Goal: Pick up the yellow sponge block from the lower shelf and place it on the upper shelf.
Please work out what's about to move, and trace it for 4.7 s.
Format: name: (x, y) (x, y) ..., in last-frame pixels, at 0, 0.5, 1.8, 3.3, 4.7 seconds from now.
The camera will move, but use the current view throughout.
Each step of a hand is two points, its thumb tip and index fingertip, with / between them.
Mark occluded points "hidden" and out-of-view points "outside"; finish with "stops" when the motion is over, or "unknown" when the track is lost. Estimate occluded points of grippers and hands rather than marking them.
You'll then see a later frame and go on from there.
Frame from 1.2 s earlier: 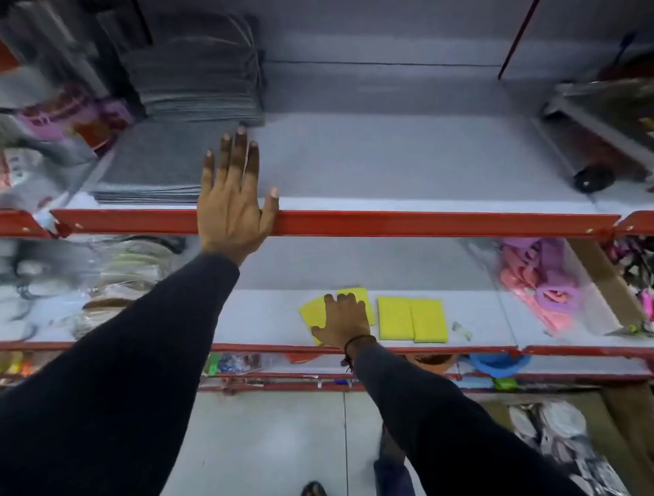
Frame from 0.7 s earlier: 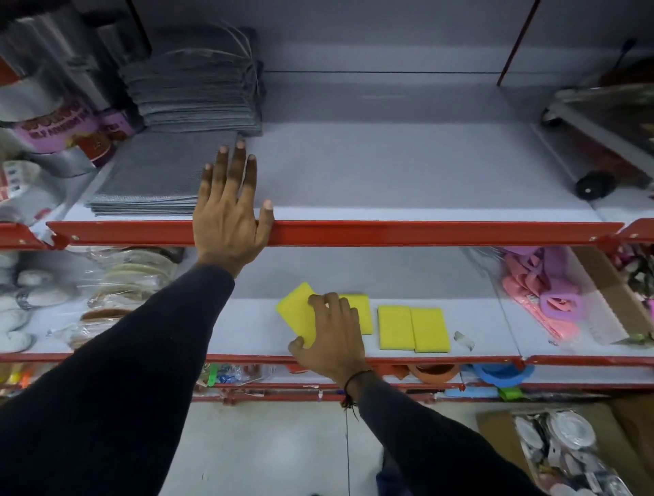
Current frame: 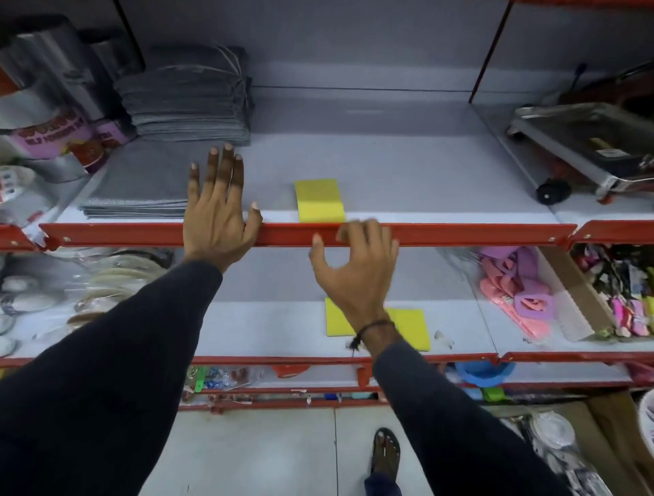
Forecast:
yellow sponge block: (339, 318) (336, 313) (364, 200) stops
yellow sponge block: (389, 317) (389, 317) (377, 322) (401, 199) (406, 200)
yellow sponge block: (412, 329) (412, 329) (412, 329) (412, 329) (466, 183)
right hand: (322, 237)/(342, 240) (324, 330)/(339, 309) (356, 336)/(388, 317) (418, 188)/(423, 182) (451, 197)/(476, 185)

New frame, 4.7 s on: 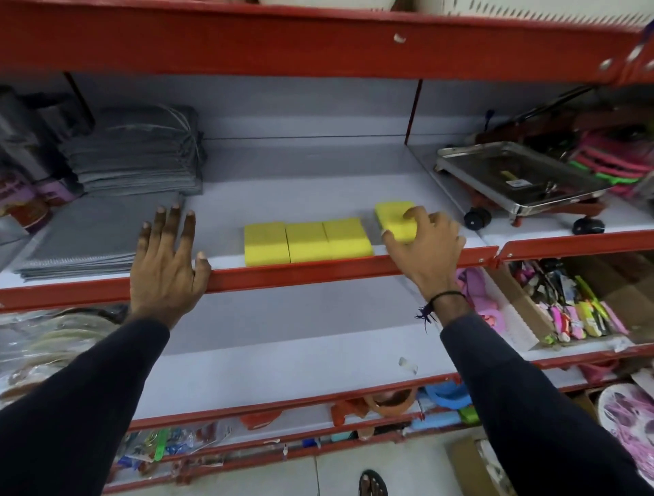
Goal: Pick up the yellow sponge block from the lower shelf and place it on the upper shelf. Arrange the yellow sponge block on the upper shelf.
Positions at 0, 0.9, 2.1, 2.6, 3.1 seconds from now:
yellow sponge block: (266, 244) hidden (275, 257) stops
yellow sponge block: (308, 241) (270, 246) (316, 245) stops
yellow sponge block: (348, 238) (309, 245) (346, 243) stops
yellow sponge block: (396, 220) (398, 231) hidden (395, 242) (386, 242)
left hand: (198, 254)/(182, 212) (265, 260)/(269, 236) (304, 257)/(308, 239) stops
right hand: (386, 233)/(407, 220) (313, 253)/(305, 232) (346, 249)/(340, 232) (371, 224)/(365, 212) (392, 240)/(375, 233)

